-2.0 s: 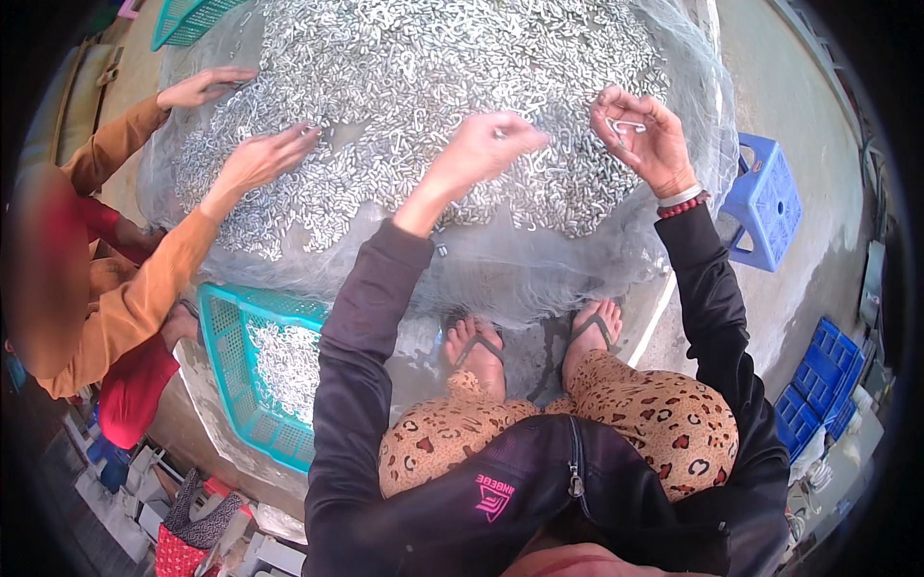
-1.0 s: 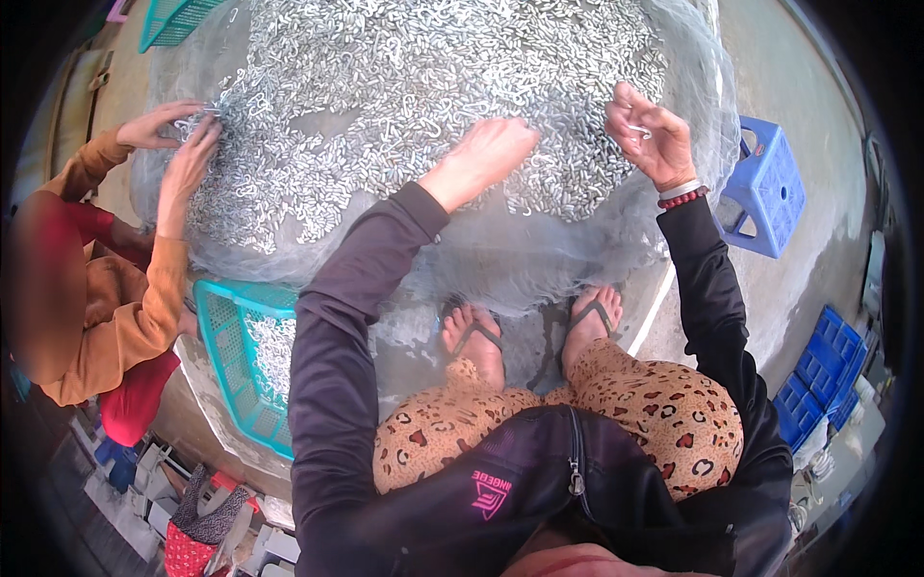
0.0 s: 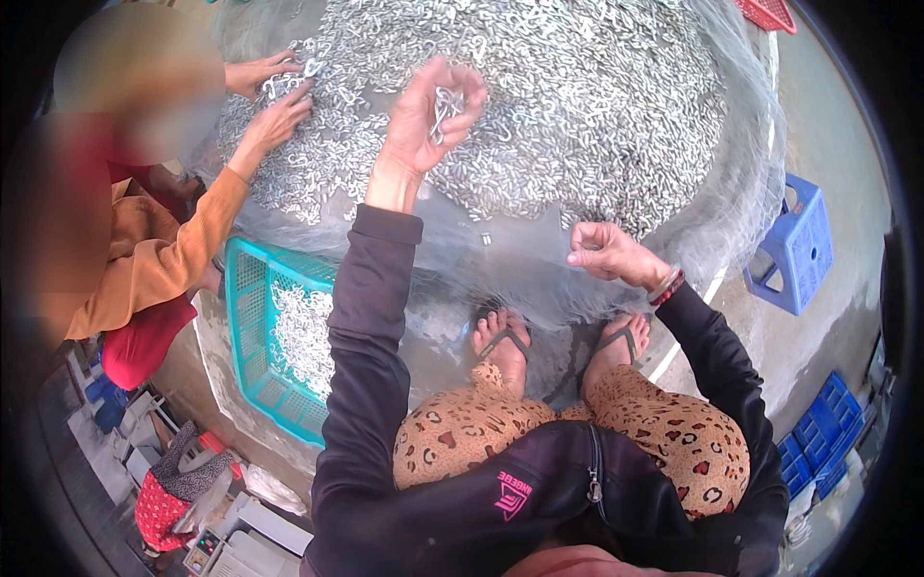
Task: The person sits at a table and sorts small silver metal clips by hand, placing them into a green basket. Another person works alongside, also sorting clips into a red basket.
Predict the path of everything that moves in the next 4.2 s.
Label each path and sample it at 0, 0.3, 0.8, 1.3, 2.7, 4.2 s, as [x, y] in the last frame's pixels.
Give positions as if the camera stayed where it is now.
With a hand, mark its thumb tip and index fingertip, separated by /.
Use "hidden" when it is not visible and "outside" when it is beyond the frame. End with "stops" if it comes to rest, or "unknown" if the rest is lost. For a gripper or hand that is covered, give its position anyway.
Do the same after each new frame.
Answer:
handful of silver metal hooks: [445, 111] [441, 116] [435, 123] [483, 121] [523, 119] [458, 101]
left hand: [448, 76]/[469, 95] [466, 147]/[456, 141] [438, 81]/[451, 92] [498, 126]/[486, 124] [526, 127]/[525, 113] [467, 59]/[479, 61]
right hand: [574, 260]/[583, 255] [580, 236]/[585, 228] [640, 147]/[634, 152] [576, 170]/[582, 159] [617, 94]/[601, 89] [637, 99]/[631, 112]

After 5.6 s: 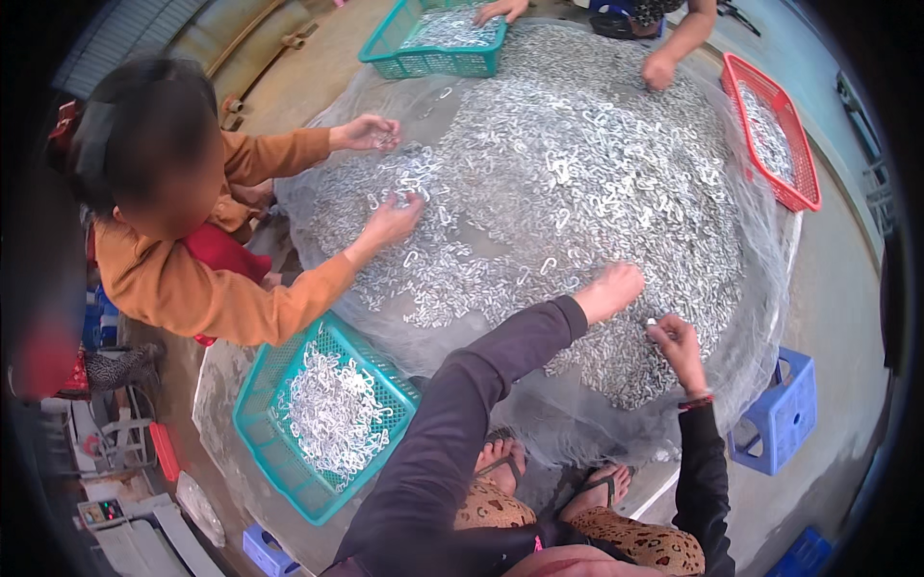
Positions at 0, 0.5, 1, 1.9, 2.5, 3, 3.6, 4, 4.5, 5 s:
handful of silver metal hooks: hidden hidden [558, 272] [589, 354] hidden hidden hidden hidden hidden hidden
handful of silver metal hooks: [654, 326] [693, 315] [657, 330] [589, 354] hidden hidden hidden hidden hidden hidden
left hand: [625, 287]/[624, 285] [586, 285]/[583, 276] [574, 263]/[581, 268] [594, 322]/[607, 327] [329, 422]/[309, 407] [571, 303]/[574, 283] [585, 344]/[604, 339] [503, 281]/[521, 276] [540, 261]/[538, 254] [550, 290]/[557, 278]
right hand: [655, 329]/[659, 332] [690, 286]/[682, 288] [624, 297]/[625, 297] [598, 325]/[588, 309] [610, 335]/[596, 318] [660, 320]/[652, 295] [638, 349]/[631, 337] [667, 322]/[661, 313] [588, 281]/[586, 255] [632, 326]/[623, 315]

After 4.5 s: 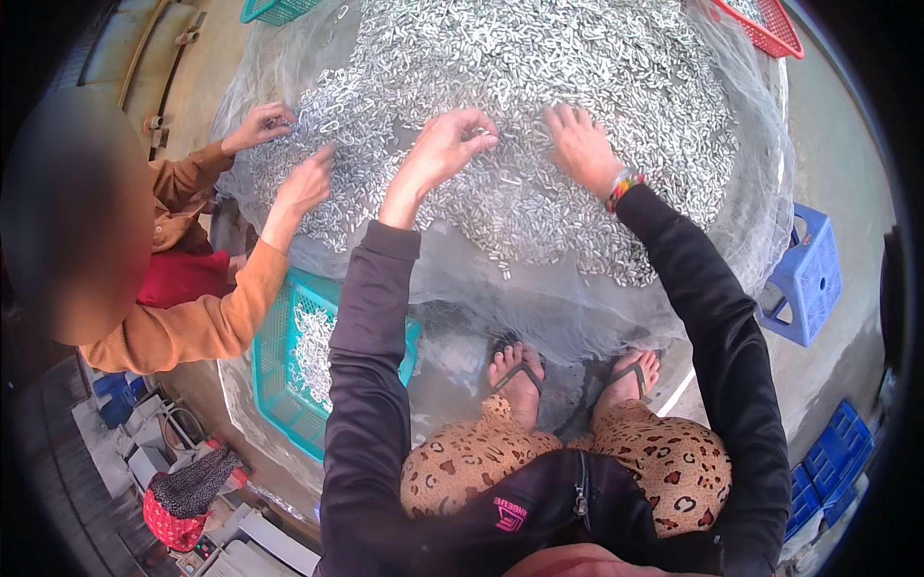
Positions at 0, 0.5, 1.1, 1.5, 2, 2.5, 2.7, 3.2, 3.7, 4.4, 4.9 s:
handful of silver metal hooks: hidden hidden [523, 158] [544, 165] [571, 175] [573, 182] [583, 188] [577, 199] [580, 220] hidden hidden
handful of silver metal hooks: hidden hidden hidden [618, 191] [596, 175] [601, 196] [607, 194] [598, 201] [610, 176] hidden hidden
left hand: [493, 141]/[490, 133] [514, 170]/[520, 154] [527, 161]/[523, 155] [525, 166]/[527, 163] [559, 175]/[560, 171] [562, 184]/[561, 178] [570, 192]/[570, 184] [567, 204]/[571, 200] [563, 220]/[569, 214] [522, 195]/[512, 187] [514, 167]/[507, 168]
right hand: [560, 150]/[549, 123] [622, 191]/[609, 180] [591, 200]/[592, 196] [619, 203]/[612, 193] [605, 174]/[579, 176] [602, 182]/[592, 184] [608, 188]/[599, 185] [601, 201]/[599, 202] [623, 176]/[606, 173] [592, 214]/[593, 190] [612, 186]/[627, 200]

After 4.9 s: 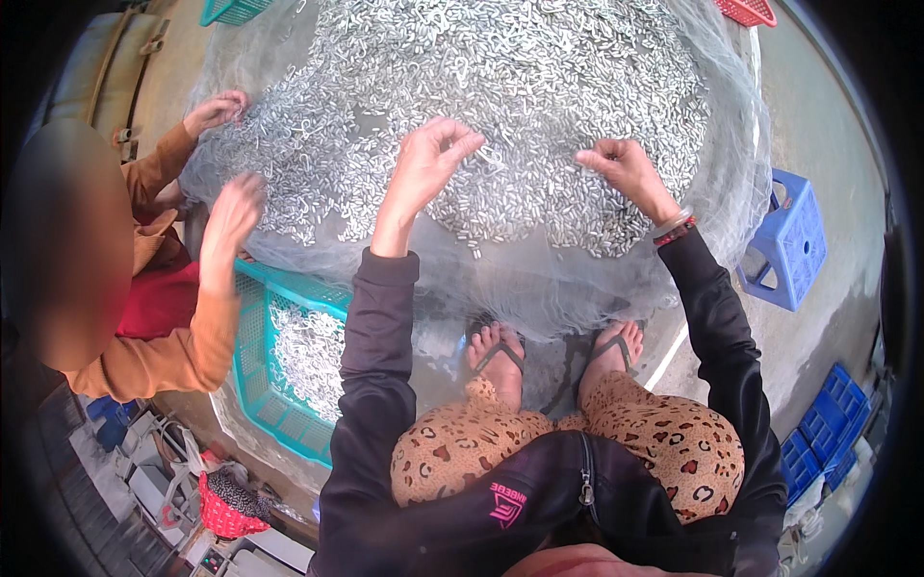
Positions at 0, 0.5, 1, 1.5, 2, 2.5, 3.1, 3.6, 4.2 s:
handful of silver metal hooks: hidden [481, 151] [444, 157] [440, 155] [437, 154] [434, 153] hidden hidden hidden
handful of silver metal hooks: hidden [615, 159] [632, 153] [651, 147] [560, 129] [594, 127] [639, 126] hidden hidden
left hand: [476, 142]/[469, 144] [485, 143]/[484, 149] [460, 136]/[462, 131] [478, 152]/[479, 154] [496, 149]/[487, 147] [456, 160]/[445, 157] [410, 133]/[419, 125] [453, 131]/[442, 131] [406, 137]/[397, 139]
right hand: [580, 155]/[596, 169] [607, 149]/[583, 128] [567, 162]/[566, 154] [649, 119]/[650, 153] [533, 118]/[521, 119] [531, 157]/[531, 151] [633, 103]/[603, 89] [499, 87]/[503, 82] [557, 164]/[553, 157]

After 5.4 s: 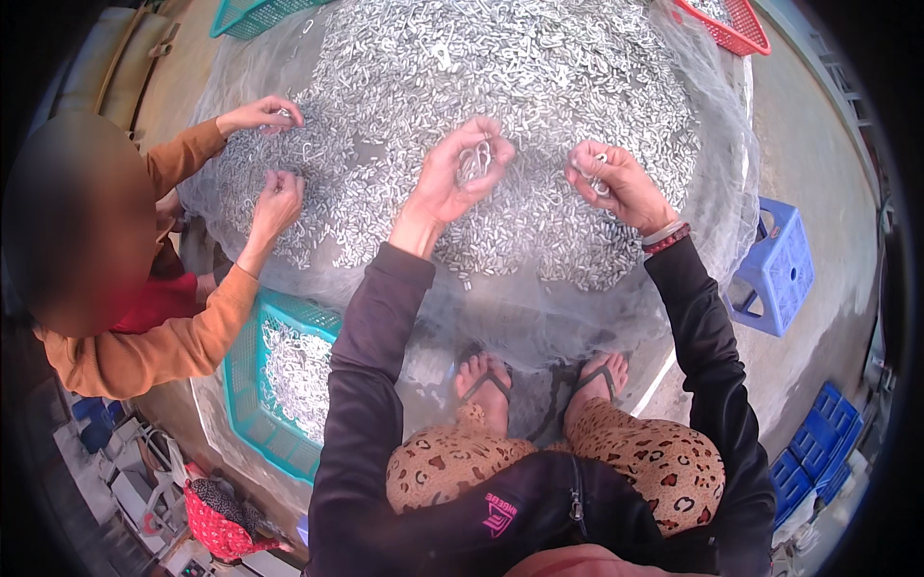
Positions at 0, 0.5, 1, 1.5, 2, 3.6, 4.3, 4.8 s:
handful of silver metal hooks: [475, 159] [509, 164] [537, 169] [531, 180] [451, 175] [501, 196] [514, 185] [526, 175]
handful of silver metal hooks: [596, 175] [609, 185] [580, 185] [567, 193] [599, 195] [614, 190] [600, 198] [589, 206]
left hand: [478, 127]/[494, 137] [532, 182]/[514, 170] [534, 180]/[522, 177] [523, 176]/[519, 178] [451, 150]/[471, 155] [507, 207]/[498, 186] [510, 194]/[503, 192] [537, 177]/[527, 184]
right hand: [582, 153]/[574, 168] [593, 152]/[575, 152] [574, 160]/[555, 167] [566, 158]/[540, 174] [575, 171]/[561, 177] [596, 153]/[575, 146] [576, 157]/[587, 185] [561, 174]/[571, 197]

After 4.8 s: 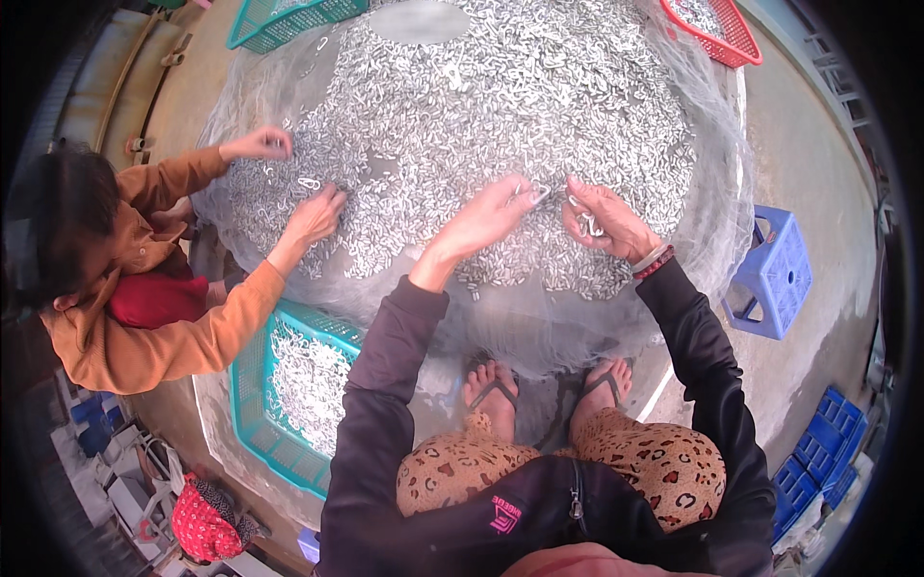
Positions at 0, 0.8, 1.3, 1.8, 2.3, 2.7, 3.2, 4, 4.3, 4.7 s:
handful of silver metal hooks: [531, 195] [542, 200] [543, 197] [543, 194] [472, 172] hidden hidden [443, 160] [431, 158] [415, 156]
handful of silver metal hooks: [589, 222] [588, 219] [583, 197] [589, 213] [649, 171] hidden hidden [606, 175] hidden hidden
left hand: [541, 196]/[533, 203] [534, 202]/[528, 192] [549, 214]/[559, 203] [529, 198]/[525, 187] [464, 142]/[482, 149] [552, 195]/[548, 178] [511, 177]/[505, 176] [442, 129]/[463, 130] [496, 164]/[483, 161] [422, 134]/[428, 132]
right hand: [564, 194]/[573, 215] [566, 212]/[563, 211] [575, 159]/[571, 170] [583, 190]/[581, 194] [649, 154]/[632, 146] [655, 169]/[636, 160] [552, 124]/[552, 118] [579, 144]/[561, 139] [545, 128]/[546, 121] [522, 177]/[529, 173]

